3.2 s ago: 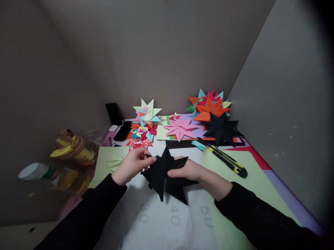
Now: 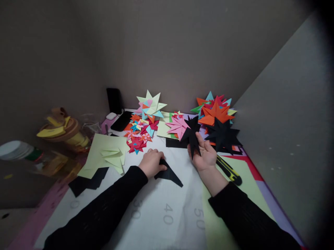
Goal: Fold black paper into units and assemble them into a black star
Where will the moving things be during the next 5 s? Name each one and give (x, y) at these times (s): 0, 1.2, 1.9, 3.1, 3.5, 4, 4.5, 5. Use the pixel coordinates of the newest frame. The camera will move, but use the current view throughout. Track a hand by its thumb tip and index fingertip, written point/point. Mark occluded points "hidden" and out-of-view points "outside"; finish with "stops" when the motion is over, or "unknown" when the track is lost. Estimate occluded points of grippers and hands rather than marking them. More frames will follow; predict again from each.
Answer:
black origami star: (192, 135) (161, 163) (161, 170) (163, 171) (165, 173) (164, 173) (167, 167) (168, 158)
folded black paper unit: (168, 173) (143, 162) (136, 162) (135, 162) (137, 165) (138, 174) (138, 171) (142, 165)
left hand: (166, 169)/(164, 161) (137, 155)/(138, 152) (129, 150)/(130, 146) (128, 154)/(132, 147) (130, 155)/(136, 149) (134, 163)/(139, 155) (131, 169)/(135, 165) (132, 181)/(140, 177)
right hand: (206, 139)/(196, 133) (175, 157)/(163, 159) (173, 162)/(163, 166) (176, 164)/(165, 167) (177, 169)/(165, 171) (175, 170)/(164, 172) (177, 176)/(164, 171) (180, 179)/(168, 165)

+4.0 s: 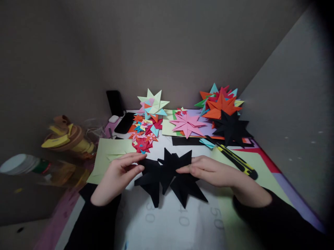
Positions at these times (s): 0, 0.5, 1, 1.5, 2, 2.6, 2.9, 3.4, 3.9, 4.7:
black origami star: (176, 174) (179, 167) (180, 158) (177, 160) (175, 174) (183, 154) (179, 150) (186, 146) (189, 144) (186, 136)
folded black paper unit: (150, 178) (151, 175) (155, 169) (151, 168) (146, 175) (152, 147) (151, 147) (159, 144) (161, 140) (157, 136)
left hand: (144, 166)/(148, 157) (142, 173)/(146, 169) (146, 187)/(154, 183) (140, 170)/(142, 164) (142, 157)/(141, 152) (156, 123)/(156, 121) (154, 122)/(155, 118) (158, 127)/(158, 117) (156, 127)/(157, 118) (152, 127)/(153, 118)
right hand: (188, 170)/(176, 172) (192, 176)/(176, 172) (196, 180)/(180, 165) (193, 178)/(176, 167) (191, 176)/(175, 173) (197, 137)/(182, 145) (192, 132)/(181, 141) (195, 131)/(185, 139) (199, 129)/(187, 137) (200, 124)/(188, 130)

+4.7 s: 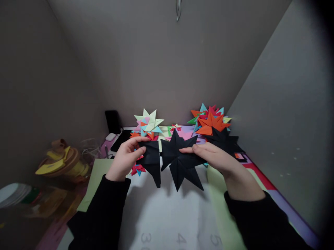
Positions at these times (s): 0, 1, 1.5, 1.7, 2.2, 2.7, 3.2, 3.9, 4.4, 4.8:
black origami star: (180, 157) (173, 161) (173, 159) (180, 145) (169, 156) (182, 143) (177, 158) (177, 163) (175, 164) (173, 164)
folded black paper unit: (152, 158) (166, 166) (168, 171) (163, 163) (161, 154) (156, 154) (161, 158) (160, 159) (162, 160) (159, 156)
left hand: (147, 148)/(148, 140) (160, 161)/(170, 155) (163, 158)/(161, 161) (151, 148)/(148, 147) (156, 145)/(149, 140) (148, 142)/(143, 138) (157, 148)/(151, 145) (158, 148)/(151, 143) (161, 149)/(155, 143) (164, 153)/(158, 145)
right hand: (191, 146)/(181, 151) (175, 161)/(180, 174) (178, 160)/(171, 165) (187, 147)/(180, 146) (172, 159)/(180, 170) (193, 135)/(186, 140) (185, 149)/(179, 155) (183, 157)/(178, 161) (180, 158)/(177, 163) (183, 158)/(173, 157)

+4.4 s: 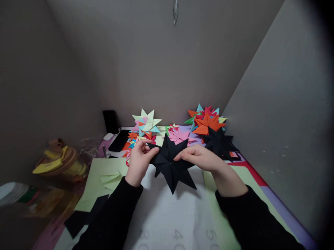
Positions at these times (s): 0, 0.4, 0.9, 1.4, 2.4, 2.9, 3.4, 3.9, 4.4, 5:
black origami star: (172, 162) (170, 162) (168, 166) (166, 165) (170, 165) (172, 162) (171, 158) (171, 160) (171, 166) (170, 163)
folded black paper unit: (159, 158) (156, 154) (154, 154) (152, 153) (159, 159) (161, 157) (160, 156) (159, 157) (158, 163) (160, 161)
left hand: (158, 148)/(152, 142) (161, 151)/(155, 144) (163, 155)/(157, 146) (160, 154)/(155, 158) (155, 154)/(154, 153) (154, 151)/(154, 155) (153, 149)/(154, 151) (151, 153)/(155, 152) (151, 156)/(151, 157) (153, 155)/(163, 151)
right hand: (177, 156)/(174, 161) (179, 156)/(170, 156) (180, 166)/(168, 162) (180, 161)/(168, 159) (181, 166)/(169, 164) (183, 165)/(170, 163) (181, 165)/(169, 159) (183, 165)/(170, 160) (186, 172)/(171, 167) (191, 170)/(168, 165)

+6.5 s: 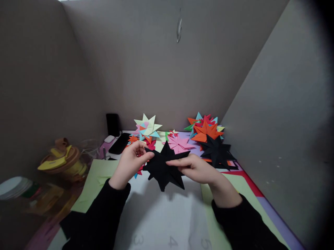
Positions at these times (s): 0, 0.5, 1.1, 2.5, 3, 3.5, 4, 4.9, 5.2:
black origami star: (166, 165) (167, 157) (165, 158) (166, 163) (162, 169) (164, 172) (166, 170) (148, 171) (150, 171)
left hand: (153, 152)/(148, 149) (154, 149)/(150, 140) (162, 156)/(161, 151) (159, 153)/(153, 155) (156, 167)/(154, 166) (158, 172)/(158, 172) (156, 174)/(152, 153) (143, 183)/(148, 173) (143, 182)/(149, 174)
right hand: (183, 169)/(165, 164) (178, 162)/(168, 151) (175, 163)/(166, 154) (177, 167)/(164, 159) (175, 178)/(161, 170) (174, 186)/(164, 177) (179, 184)/(169, 172) (149, 169)/(146, 167) (170, 167)/(167, 163)

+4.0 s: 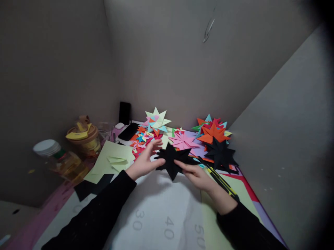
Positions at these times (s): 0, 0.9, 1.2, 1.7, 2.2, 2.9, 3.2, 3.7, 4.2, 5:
black origami star: (172, 159) (153, 159) (155, 160) (155, 158) (152, 158) stops
yellow and black utility knife: (223, 183) (223, 183) hidden hidden hidden (249, 197) (264, 220) (239, 214) hidden hidden
left hand: (164, 159)/(162, 141) (148, 168)/(153, 161) (148, 167)/(154, 161) (152, 167)/(156, 162) (151, 165)/(156, 150) outside/(240, 242) (214, 203)/(205, 188) (214, 213)/(207, 198) (184, 164)/(178, 156) (189, 155)/(182, 142)
right hand: (183, 173)/(175, 161) (156, 156)/(153, 154) (176, 157)/(172, 154) (198, 160)/(192, 159) (210, 163)/(204, 158) (243, 181)/(237, 172) (259, 199)/(254, 190) (234, 201)/(226, 191) (193, 160)/(186, 154) (192, 149)/(189, 147)

